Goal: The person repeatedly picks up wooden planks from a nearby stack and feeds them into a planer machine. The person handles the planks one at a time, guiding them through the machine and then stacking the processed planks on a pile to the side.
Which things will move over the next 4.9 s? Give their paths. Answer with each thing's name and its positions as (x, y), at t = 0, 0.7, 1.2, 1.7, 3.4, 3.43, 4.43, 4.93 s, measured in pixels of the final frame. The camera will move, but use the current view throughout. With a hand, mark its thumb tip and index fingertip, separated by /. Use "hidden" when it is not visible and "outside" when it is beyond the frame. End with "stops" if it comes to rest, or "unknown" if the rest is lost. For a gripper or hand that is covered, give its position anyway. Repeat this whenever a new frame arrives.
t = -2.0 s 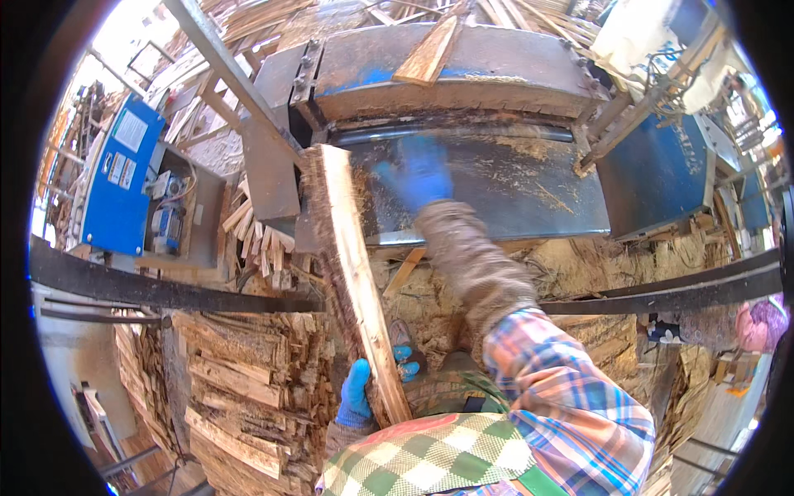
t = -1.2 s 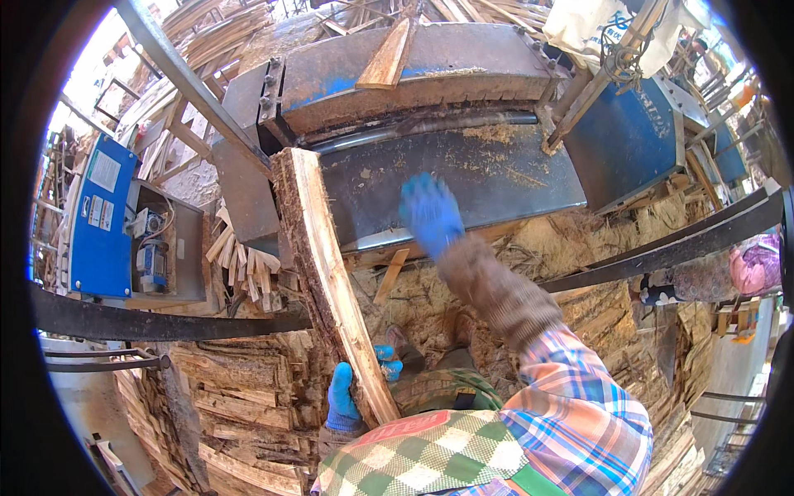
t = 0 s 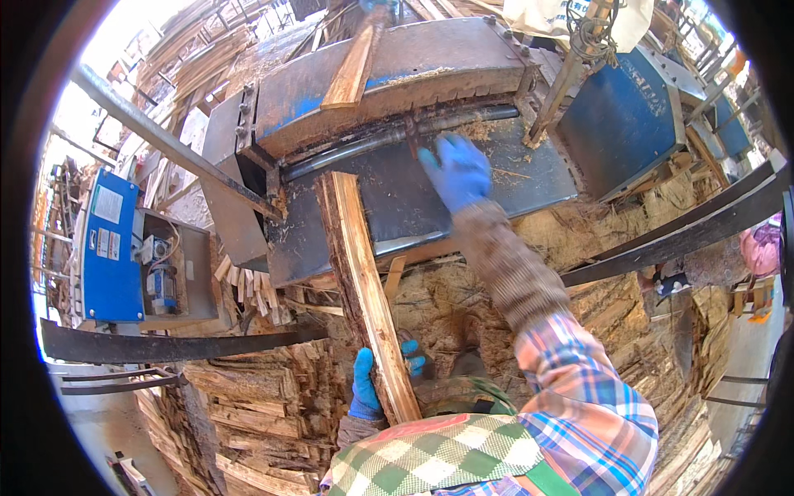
bark-edged wooden planks: (363, 295) (380, 270) (378, 278) (385, 250) (419, 241) (418, 239) (490, 238) (500, 206)
pale wooden plank: hidden hidden (464, 234) (485, 209) hidden hidden hidden hidden
left hand: (361, 352)/(396, 335) (374, 306)/(403, 292) (358, 310)/(397, 288) (362, 282)/(399, 261) (430, 274)/(401, 257) (429, 275)/(400, 258) (488, 288)/(467, 261) (535, 310)/(521, 280)
right hand: (427, 155)/(440, 143) (457, 321)/(465, 294) (500, 309)/(506, 278) (519, 264)/(520, 242) (512, 241)/(522, 217) (509, 232)/(518, 210) (503, 301)/(513, 275) (531, 246)/(533, 229)

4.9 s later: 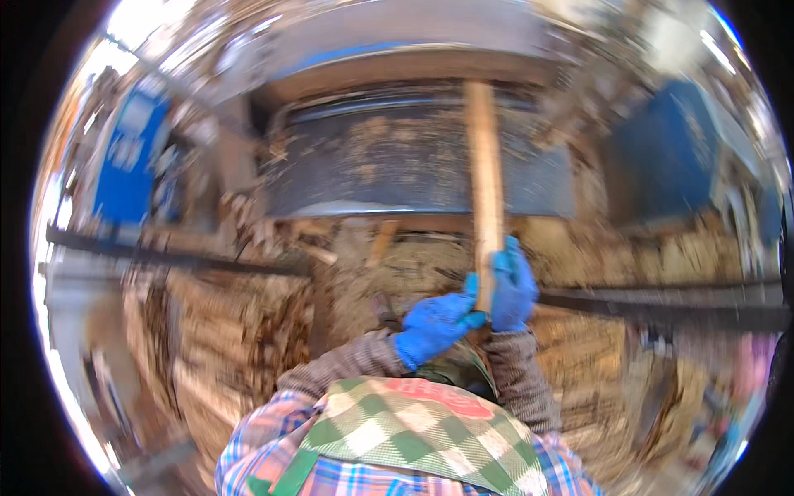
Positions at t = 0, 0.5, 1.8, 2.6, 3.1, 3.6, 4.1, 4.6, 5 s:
bark-edged wooden planks: (486, 198) (500, 121) hidden hidden hidden hidden hidden hidden hidden
bundle of rough planks: hidden (213, 292) (224, 332) (333, 284) (293, 250) (293, 260) (326, 235) (350, 213) (354, 209)
reddish bark-edged plank: hidden hidden hidden hidden hidden (372, 235) (447, 215) (468, 191) (471, 125)
left hand: (485, 317)/(484, 281) (456, 237)/(456, 223) (250, 341)/(271, 315) (320, 277)/(375, 272) (292, 267)/(345, 262) (286, 248)/(342, 245) (307, 229)/(370, 225) (311, 224)/(351, 213) (302, 241)/(338, 227)
right hand: (504, 251)/(515, 234) (503, 112)/(510, 99) (282, 345)/(295, 312) (382, 334)/(390, 317) (370, 200)/(383, 202) (373, 314)/(404, 276) (457, 281)/(480, 259) (496, 237)/(514, 223) (513, 154)/(525, 147)

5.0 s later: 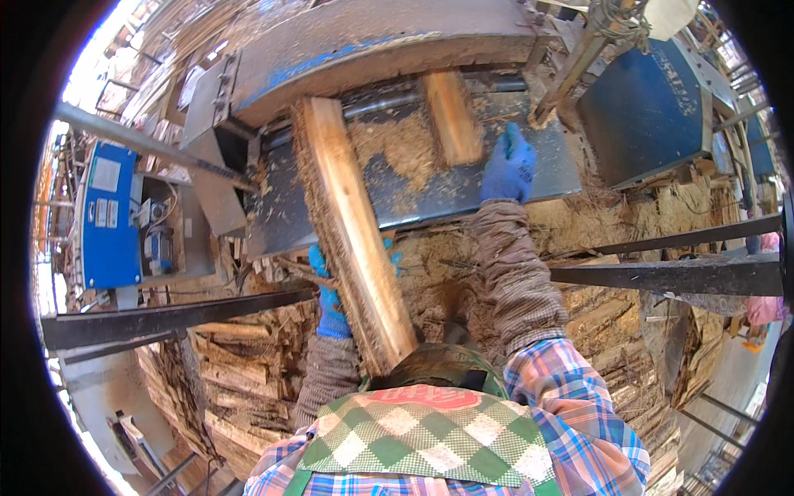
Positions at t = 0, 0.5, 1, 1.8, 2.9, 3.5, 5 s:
bundle of rough planks: (354, 233) (325, 261) (320, 248) (314, 237) (321, 234) (331, 231) (441, 98)
wide pale plank: hidden (372, 239) (408, 231) (370, 144) hidden hidden hidden
pale wooden plank: hidden hidden hidden hidden (380, 208) (362, 117) hidden
left hand: (305, 274)/(338, 250) (299, 285)/(334, 260) (293, 269)/(330, 246) (289, 256)/(333, 235) (316, 253)/(298, 234) (325, 252)/(307, 233) (417, 183)/(416, 152)
right hand: (501, 138)/(511, 128) (417, 303)/(415, 300) (437, 297)/(439, 302) (410, 148)/(427, 135) (417, 263)/(423, 237) (407, 152)/(422, 139) (468, 142)/(478, 131)

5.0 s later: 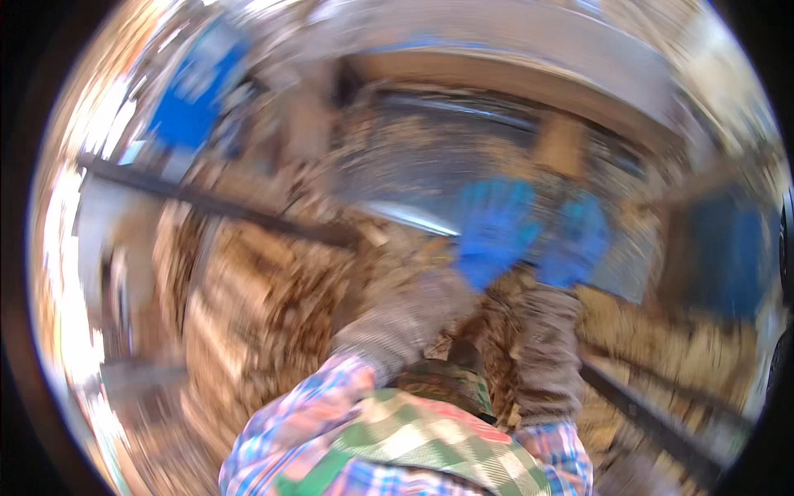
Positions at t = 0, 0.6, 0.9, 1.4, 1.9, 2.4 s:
orange-brown wooden plank: hidden (239, 277) (223, 258) (218, 251) (233, 251) (284, 295)
narrow rough plank: hidden (273, 216) (273, 216) (275, 221) (273, 222) (327, 268)
left hand: (501, 217)/(514, 186) (302, 292)/(282, 292) (279, 276)/(252, 272) (265, 262)/(257, 263) (277, 258)/(270, 264) (305, 322)/(303, 324)
right hand: (566, 202)/(579, 195) (300, 278)/(294, 254) (277, 234)/(274, 215) (276, 239)/(290, 220) (282, 241)/(293, 235) (340, 312)/(342, 308)

